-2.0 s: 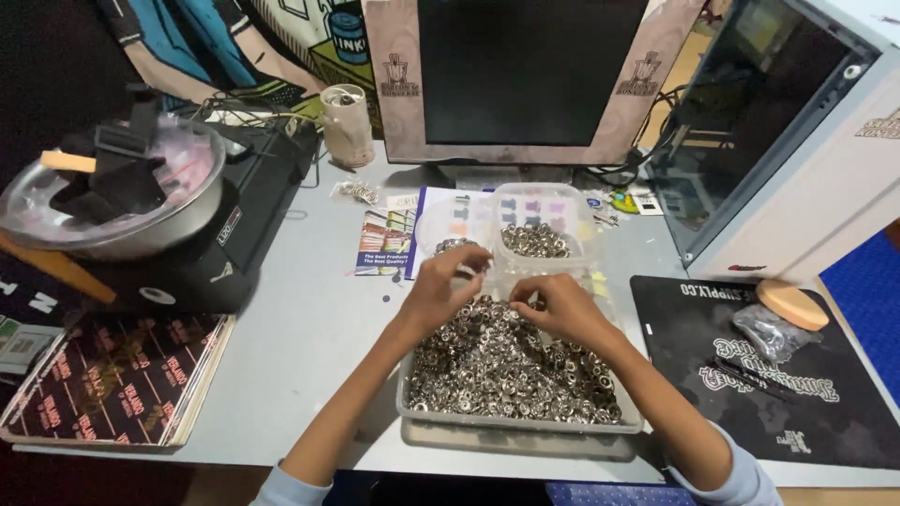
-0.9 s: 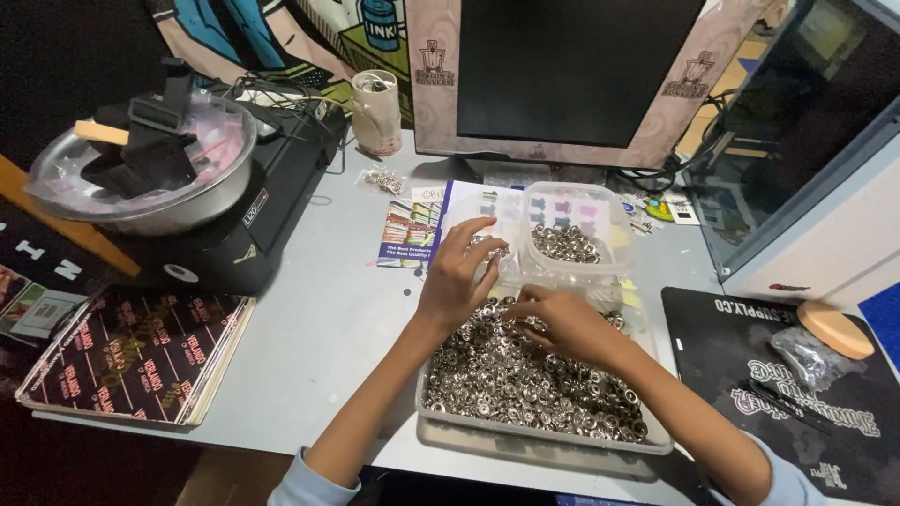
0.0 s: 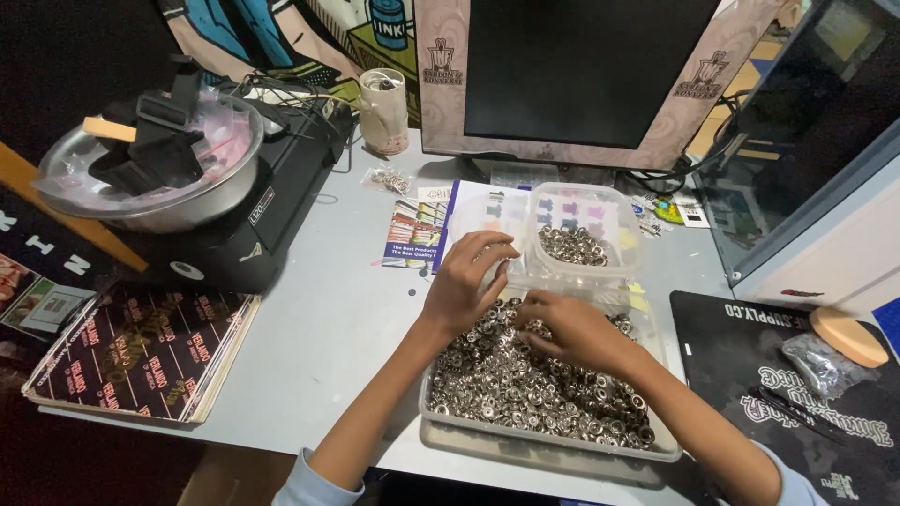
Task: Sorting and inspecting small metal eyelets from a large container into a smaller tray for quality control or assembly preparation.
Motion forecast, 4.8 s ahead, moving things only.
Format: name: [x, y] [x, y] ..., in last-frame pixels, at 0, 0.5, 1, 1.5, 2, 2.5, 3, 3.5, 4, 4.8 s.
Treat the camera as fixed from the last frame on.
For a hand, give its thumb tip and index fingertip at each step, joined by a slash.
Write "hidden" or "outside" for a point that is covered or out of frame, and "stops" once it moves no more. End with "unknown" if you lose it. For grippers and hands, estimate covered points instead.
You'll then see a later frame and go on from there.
small metal eyelet: hidden hidden hidden hidden [547, 285] [547, 283] [545, 285] [533, 290] [514, 264] hidden
left hand: [507, 266]/[517, 257] [529, 296]/[535, 284] [529, 297]/[530, 294] [533, 296]/[537, 292] [528, 295]/[525, 296] [522, 283]/[514, 282] [505, 258]/[511, 235] [532, 293]/[538, 281] [513, 273]/[519, 265] [496, 257]/[500, 232]
right hand: [527, 335]/[518, 329] [541, 296]/[535, 287] [543, 302]/[542, 295] [542, 309]/[546, 291] [545, 300]/[547, 277] [548, 292]/[546, 275] [549, 294]/[554, 282] [545, 302]/[538, 291] [554, 321]/[540, 315] [580, 331]/[571, 323]

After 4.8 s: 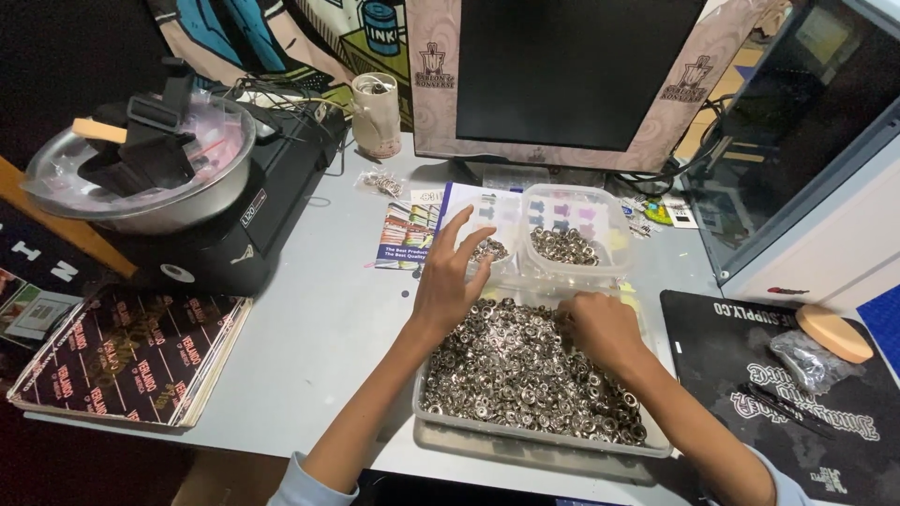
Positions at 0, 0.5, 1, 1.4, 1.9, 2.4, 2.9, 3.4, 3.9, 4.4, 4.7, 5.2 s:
left hand: [488, 256]/[493, 231] [523, 299]/[529, 286] [516, 306]/[527, 300] [516, 302]/[525, 291] [515, 304]/[522, 294] [514, 304]/[520, 295] [513, 303]/[519, 295] [514, 304]/[521, 294] [513, 305]/[521, 296] [515, 312]/[521, 301] [517, 310]/[517, 303] [515, 312]/[514, 303]
right hand: [573, 330]/[564, 322] [543, 313]/[537, 305] [541, 315]/[530, 306] [568, 277]/[561, 251] [542, 318]/[529, 309] [545, 344]/[529, 337] [539, 331]/[526, 321] [540, 335]/[528, 325] [543, 348]/[524, 335] [538, 313]/[532, 304] [539, 316]/[528, 310] [568, 280]/[568, 242]

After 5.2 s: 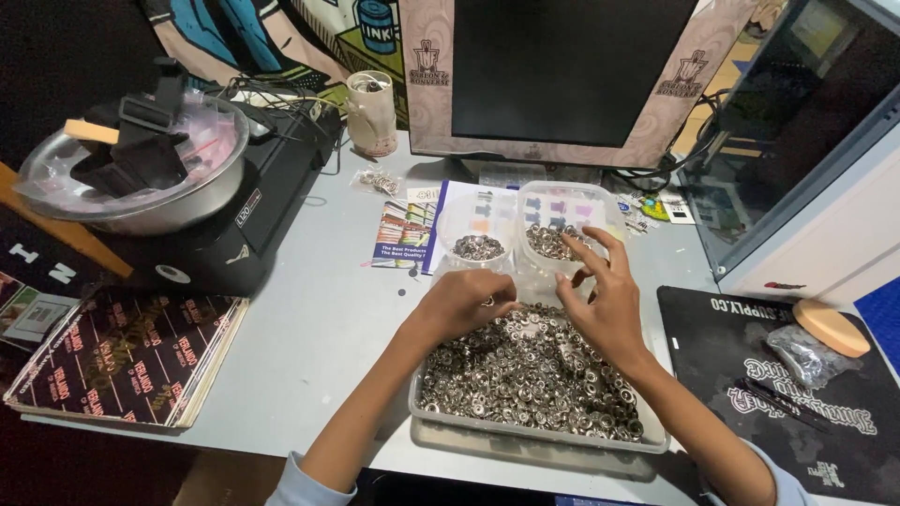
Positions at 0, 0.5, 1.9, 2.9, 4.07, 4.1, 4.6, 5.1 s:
left hand: [511, 309]/[510, 301] [508, 309]/[510, 299] [493, 335]/[500, 318] [493, 320]/[508, 308] [495, 311]/[515, 301] [495, 311]/[516, 301] [499, 288]/[514, 280] [489, 272]/[506, 267]
right hand: [563, 277]/[563, 239] [526, 339]/[511, 322] [546, 285]/[541, 271] [535, 348]/[529, 335] [532, 326]/[530, 321] [531, 325]/[528, 321] [540, 334]/[528, 325] [539, 347]/[526, 335]

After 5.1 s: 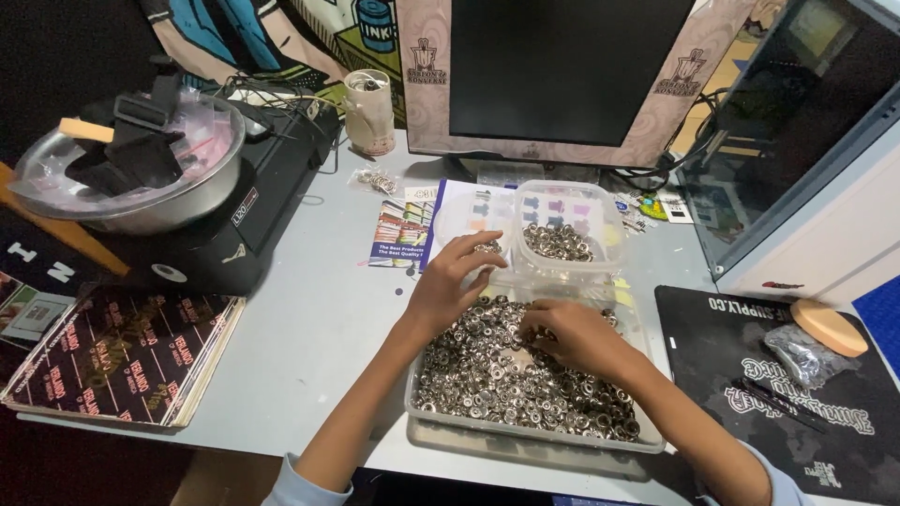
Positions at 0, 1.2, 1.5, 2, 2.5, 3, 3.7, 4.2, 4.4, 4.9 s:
small metal eyelet: hidden [520, 303] [518, 304] [496, 257] hidden hidden hidden hidden hidden hidden
small metal eyelet: hidden hidden hidden hidden hidden hidden [516, 350] [518, 303] [505, 281] hidden
left hand: [487, 271]/[503, 267] [513, 302]/[518, 293] [515, 310]/[519, 300] [494, 265]/[496, 257] [474, 246]/[473, 226] [482, 251]/[483, 234] [498, 270]/[502, 256] [515, 308]/[518, 300] [502, 286]/[508, 279] [476, 254]/[487, 239]
right hand: [537, 347]/[523, 335] [531, 315]/[523, 304] [530, 312]/[519, 300] [542, 327]/[526, 315] [535, 352]/[523, 346] [533, 362]/[521, 361] [523, 349]/[516, 342] [528, 313]/[523, 305] [535, 308]/[527, 299] [551, 321]/[547, 309]

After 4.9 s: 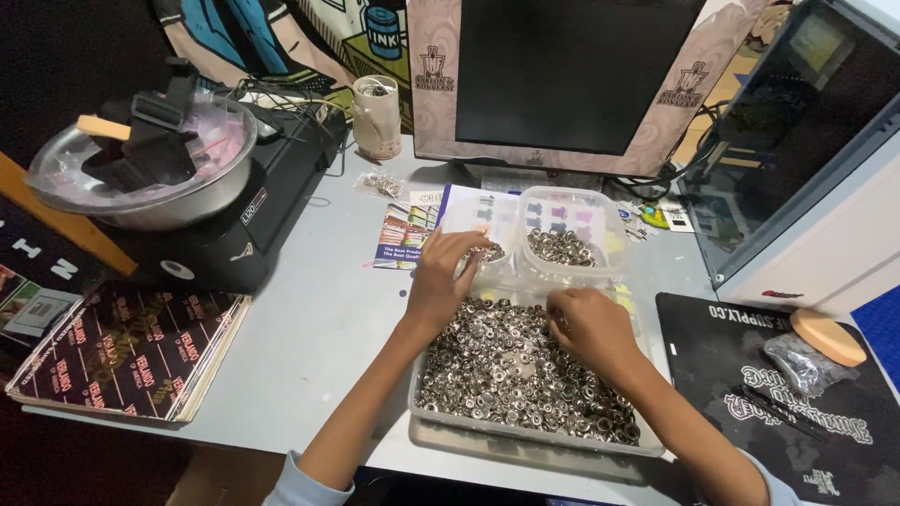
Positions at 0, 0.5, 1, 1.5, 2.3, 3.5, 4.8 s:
small metal eyelet: hidden hidden hidden hidden [512, 288] [513, 283] [576, 242]
left hand: [481, 257]/[492, 243] [483, 259]/[493, 240] [485, 262]/[492, 243] [487, 263]/[494, 244] [493, 267]/[500, 252] [506, 274]/[512, 266] [513, 282]/[513, 269]
right hand: [553, 325]/[549, 313] [569, 363]/[558, 349] [502, 387]/[499, 364] [485, 328]/[481, 323] [517, 300]/[507, 289] [520, 274]/[511, 289] [582, 246]/[575, 236]

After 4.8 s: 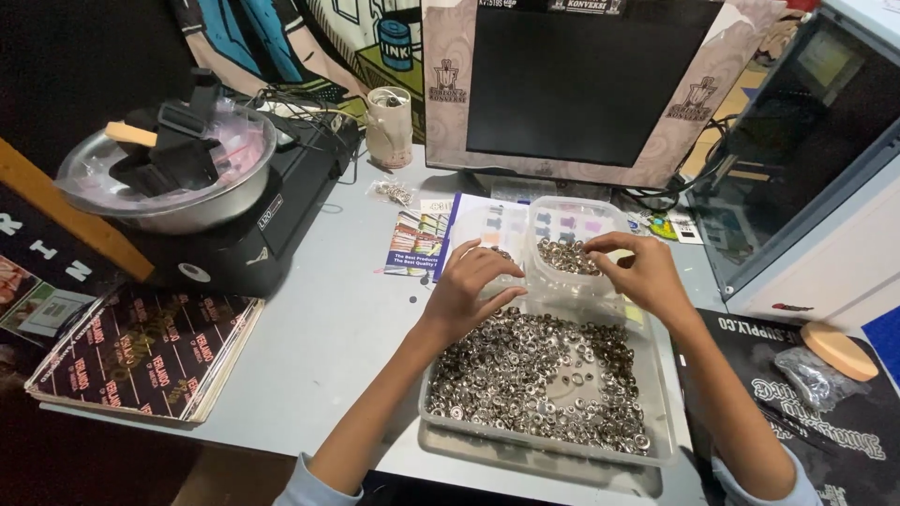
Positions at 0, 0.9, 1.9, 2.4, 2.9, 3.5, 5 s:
small metal eyelet: hidden hidden [524, 291] [492, 259] hidden hidden hidden
left hand: [523, 290]/[523, 277] [522, 293]/[526, 281] [522, 294]/[530, 284] [489, 261]/[499, 253] [500, 269]/[501, 250] [522, 301]/[518, 300] [506, 290]/[522, 270]
right hand: [592, 255]/[585, 245] [547, 307]/[531, 303] [527, 304]/[521, 296] [534, 318]/[520, 308] [554, 361]/[540, 349] [554, 323]/[533, 302] [580, 384]/[566, 384]

